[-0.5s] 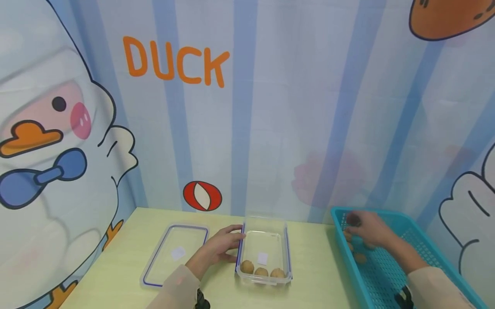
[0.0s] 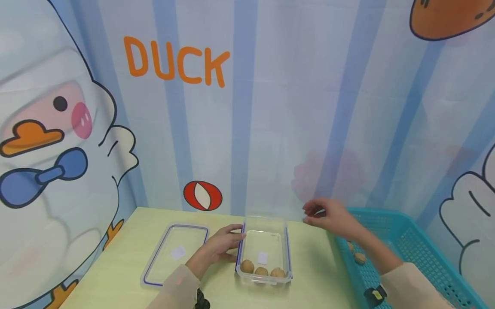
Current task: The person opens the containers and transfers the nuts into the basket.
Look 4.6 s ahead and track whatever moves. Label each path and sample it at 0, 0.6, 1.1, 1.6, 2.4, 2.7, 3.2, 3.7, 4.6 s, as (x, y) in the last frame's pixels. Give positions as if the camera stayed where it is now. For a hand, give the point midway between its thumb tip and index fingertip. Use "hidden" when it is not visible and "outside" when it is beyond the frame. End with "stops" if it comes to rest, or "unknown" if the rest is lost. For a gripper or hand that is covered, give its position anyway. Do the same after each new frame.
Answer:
brown walnut: (247, 267) (247, 267) (247, 267) (246, 267) (249, 264) (250, 264) (254, 255) (274, 235) (325, 218)
right hand: (298, 211) (258, 235) (245, 252) (245, 255) (247, 255) (247, 254) (251, 247) (270, 230) (315, 214)

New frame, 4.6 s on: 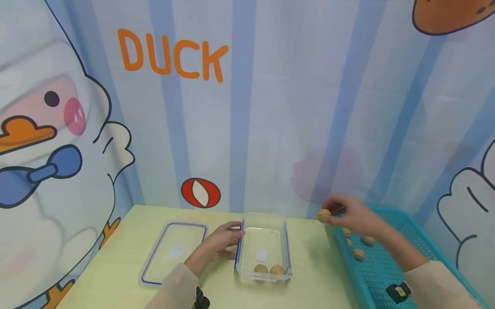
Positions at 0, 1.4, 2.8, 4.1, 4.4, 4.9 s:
brown walnut: (324, 215) (353, 225) (365, 247) stops
right hand: (315, 211) (343, 218) (322, 204) (253, 249) (253, 254) (253, 256)

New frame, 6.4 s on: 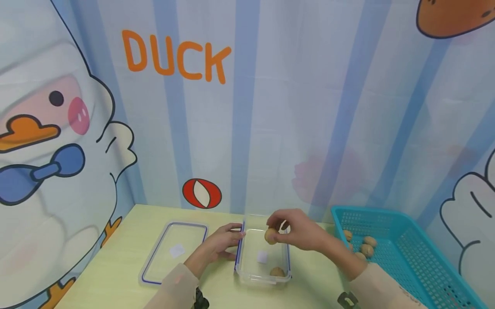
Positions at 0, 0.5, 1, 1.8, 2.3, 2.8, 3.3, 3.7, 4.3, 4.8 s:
brown walnut: (271, 235) (301, 220) (329, 215) (355, 218) (358, 226) (358, 229) (359, 230) (360, 248) stops
right hand: (265, 226) (294, 211) (320, 206) (345, 209) (348, 217) (347, 220) (348, 221) (348, 215) (299, 210) (273, 231)

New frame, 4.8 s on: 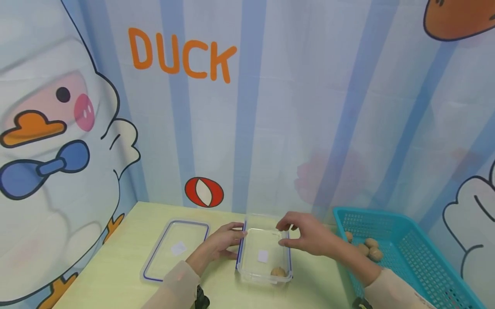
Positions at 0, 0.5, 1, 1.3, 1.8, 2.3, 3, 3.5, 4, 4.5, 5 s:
brown walnut: (278, 273) (278, 273) (278, 273) (278, 273) (277, 269) (275, 255) (297, 230) (325, 221) (353, 220) (361, 224) (360, 229)
right hand: (275, 230) (270, 246) (269, 256) (270, 258) (272, 260) (270, 245) (290, 223) (316, 213) (341, 212) (350, 216) (350, 220)

